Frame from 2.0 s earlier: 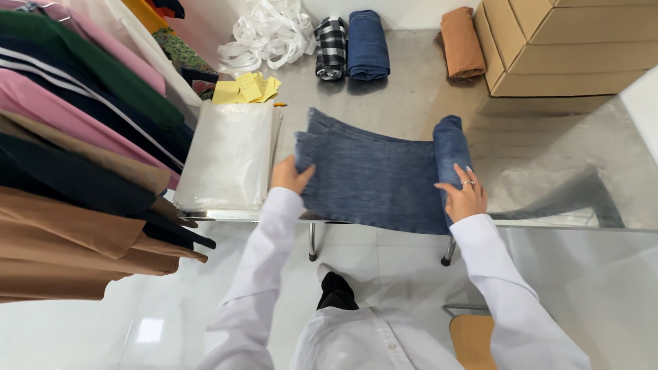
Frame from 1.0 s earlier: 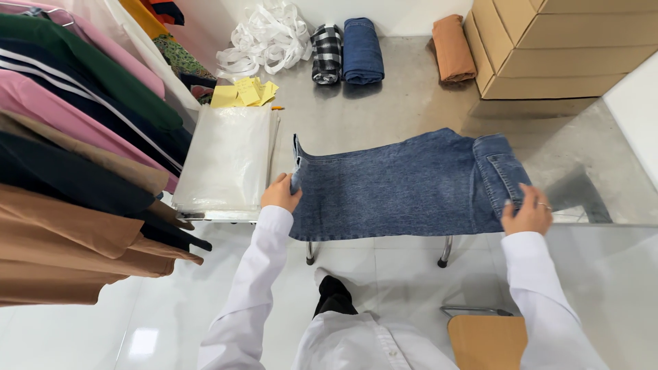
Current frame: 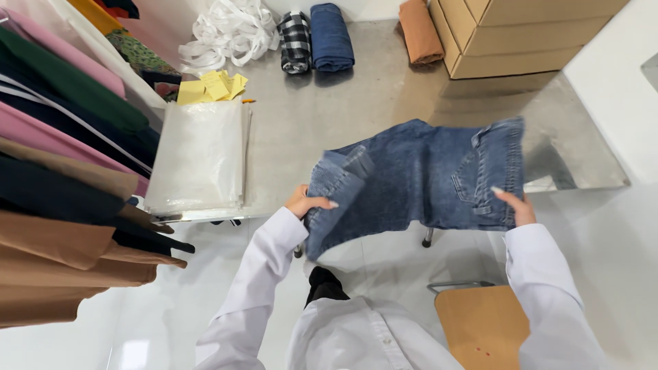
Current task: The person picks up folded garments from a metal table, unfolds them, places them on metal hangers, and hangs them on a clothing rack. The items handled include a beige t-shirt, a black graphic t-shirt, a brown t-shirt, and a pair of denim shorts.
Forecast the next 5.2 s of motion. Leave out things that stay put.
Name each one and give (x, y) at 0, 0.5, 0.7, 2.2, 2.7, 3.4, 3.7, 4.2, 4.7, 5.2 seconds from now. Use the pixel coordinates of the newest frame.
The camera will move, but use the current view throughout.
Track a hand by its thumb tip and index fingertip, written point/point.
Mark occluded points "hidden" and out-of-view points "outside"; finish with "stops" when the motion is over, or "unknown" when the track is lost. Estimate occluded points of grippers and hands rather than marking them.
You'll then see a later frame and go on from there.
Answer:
blue denim jeans: (411, 183) (338, 231) (312, 249) (224, 342) (241, 331) (268, 335) (266, 317) (240, 333) outside outside
left hand: (338, 206)/(334, 200) (285, 244)/(282, 236) (246, 273)/(244, 268) (229, 308)/(236, 296) (230, 312)/(227, 298) (146, 310)/(149, 312) (138, 306)/(140, 312) (78, 358)/outside outside outside
right hand: (486, 189)/(498, 180) (407, 194)/(399, 191) (379, 213)/(370, 209) (259, 325)/(259, 293) (279, 300)/(282, 296) (379, 252)/(378, 257) (379, 228)/(378, 224) (360, 229)/(352, 224) (260, 283)/(254, 286) outside

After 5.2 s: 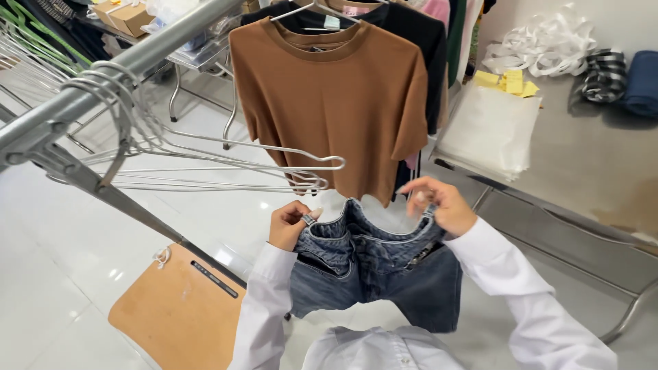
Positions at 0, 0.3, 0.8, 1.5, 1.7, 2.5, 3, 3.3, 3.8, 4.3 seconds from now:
blue denim jeans: (375, 267) (333, 247) (335, 240) (337, 245) (346, 248) (392, 248) (407, 254) (398, 253) (394, 259) (384, 260)
silver wire hanger: (211, 151) (226, 149) (240, 144) (250, 117) (273, 107) (354, 134) (375, 126) (359, 132) (371, 128) (372, 131)
silver wire hanger: (206, 173) (206, 173) (206, 173) (208, 154) (231, 146) (316, 142) (331, 146) (313, 146) (317, 150) (313, 156)
left hand: (319, 212)/(311, 217) (307, 201)/(297, 205) (307, 201)/(296, 203) (302, 200)/(295, 202) (309, 203)/(300, 205) (347, 192)/(350, 188) (354, 194)/(355, 195) (348, 189)/(353, 195) (338, 201)/(334, 197) (325, 211)/(318, 196)
right hand: (415, 194)/(405, 190) (365, 167)/(353, 150) (359, 146)/(357, 176) (385, 132)/(377, 164) (416, 134)/(405, 163) (488, 178)/(474, 202) (513, 174)/(491, 194) (497, 178)/(478, 200) (505, 182)/(483, 199) (499, 180)/(478, 197)

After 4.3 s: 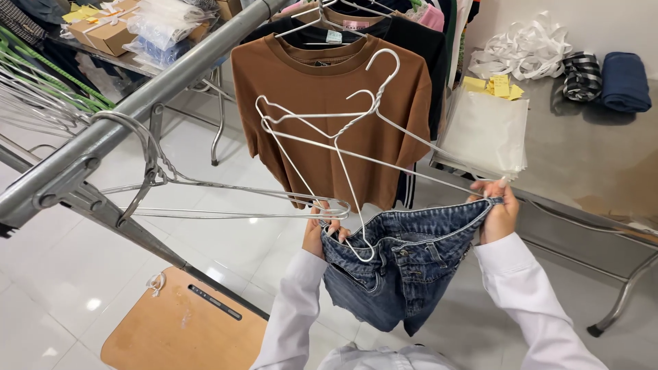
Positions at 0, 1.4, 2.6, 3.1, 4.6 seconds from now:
blue denim jeans: (399, 265) (400, 267) (391, 262) (403, 258) (389, 241)
silver wire hanger: (378, 139) (376, 123) (395, 126) (399, 126) (372, 135)
silver wire hanger: (324, 166) (338, 174) (312, 178) (297, 149) (246, 158)
left hand: (333, 220)/(325, 206) (330, 208)/(338, 217) (310, 215)/(320, 223) (313, 196)/(324, 199) (283, 186)/(297, 190)
right hand: (504, 179)/(484, 196) (502, 180)/(484, 198) (505, 183)/(485, 198) (521, 182)/(499, 200) (502, 168)/(484, 188)

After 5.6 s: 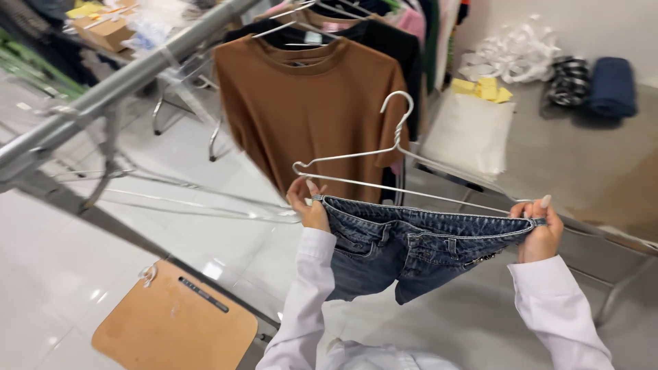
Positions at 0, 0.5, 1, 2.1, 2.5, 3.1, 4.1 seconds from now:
blue denim jeans: (406, 250) (487, 262) (530, 283) (525, 272) (521, 272) (560, 288) (556, 292)
silver wire hanger: (399, 173) (464, 201) (505, 218) (534, 224) (533, 216) (598, 224) (605, 228)
left hand: (309, 182)/(302, 179) (380, 167)/(369, 157) (420, 174)/(414, 170) (432, 165)/(430, 173) (434, 168)/(408, 168) (469, 178)/(460, 175) (465, 173)/(460, 173)
right hand: (547, 197)/(529, 218) (641, 242)/(645, 262) (655, 297)/outside outside/(655, 303) outside outside outside

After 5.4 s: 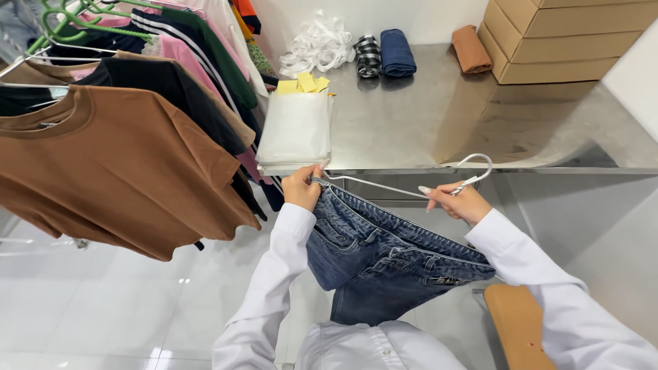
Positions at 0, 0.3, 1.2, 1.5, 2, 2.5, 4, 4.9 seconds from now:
blue denim jeans: (386, 257) (382, 248) (363, 235) (365, 237) (370, 237) (366, 232) (368, 238) (381, 246)
silver wire hanger: (432, 211) (425, 206) (386, 182) (384, 185) (387, 181) (388, 182) (419, 195) (422, 193)
left hand: (323, 165)/(322, 167) (321, 165)/(318, 162) (271, 160)/(273, 167) (270, 162)/(270, 168) (271, 166)/(272, 174) (271, 165)/(273, 176) (322, 200)/(317, 196) (318, 187)/(321, 194)
right hand: (427, 191)/(426, 204) (424, 189)/(427, 202) (463, 209)/(455, 208) (462, 204)/(461, 212) (460, 193)/(459, 209) (451, 187)/(452, 205) (422, 184)/(430, 198) (410, 169)/(421, 192)

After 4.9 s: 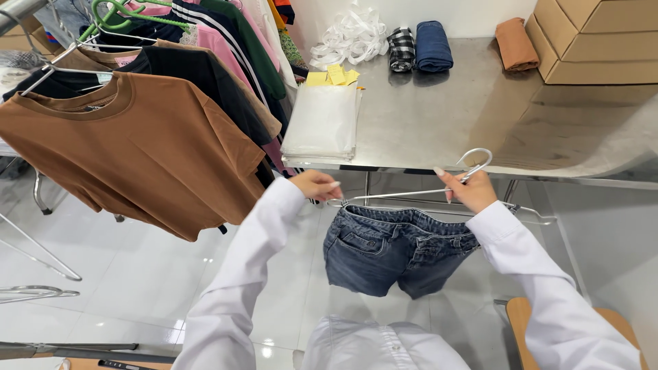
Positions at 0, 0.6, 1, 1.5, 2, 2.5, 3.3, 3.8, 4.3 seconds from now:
blue denim jeans: (399, 250) (400, 246) (401, 241) (389, 246) (314, 236) (214, 209) (138, 175) (151, 182) (134, 180)
silver wire hanger: (447, 198) (422, 199) (406, 190) (369, 189) (276, 182) (175, 150) (77, 105) (88, 111) (84, 112)
left hand: (338, 185)/(341, 192) (391, 186)/(383, 192) (372, 176)/(363, 184) (337, 180)/(330, 188) (245, 179)/(242, 185) (138, 148)/(144, 145) (50, 109)/(36, 120) (48, 125)/(33, 122) (164, 145)/(159, 136)
right hand: (437, 172)/(447, 198) (436, 199)/(441, 205) (474, 215)/(478, 224) (437, 197)/(442, 209) (346, 173)/(347, 174) (247, 138)/(248, 142) (153, 91)/(157, 94) (170, 97)/(174, 95) (241, 98)/(238, 95)

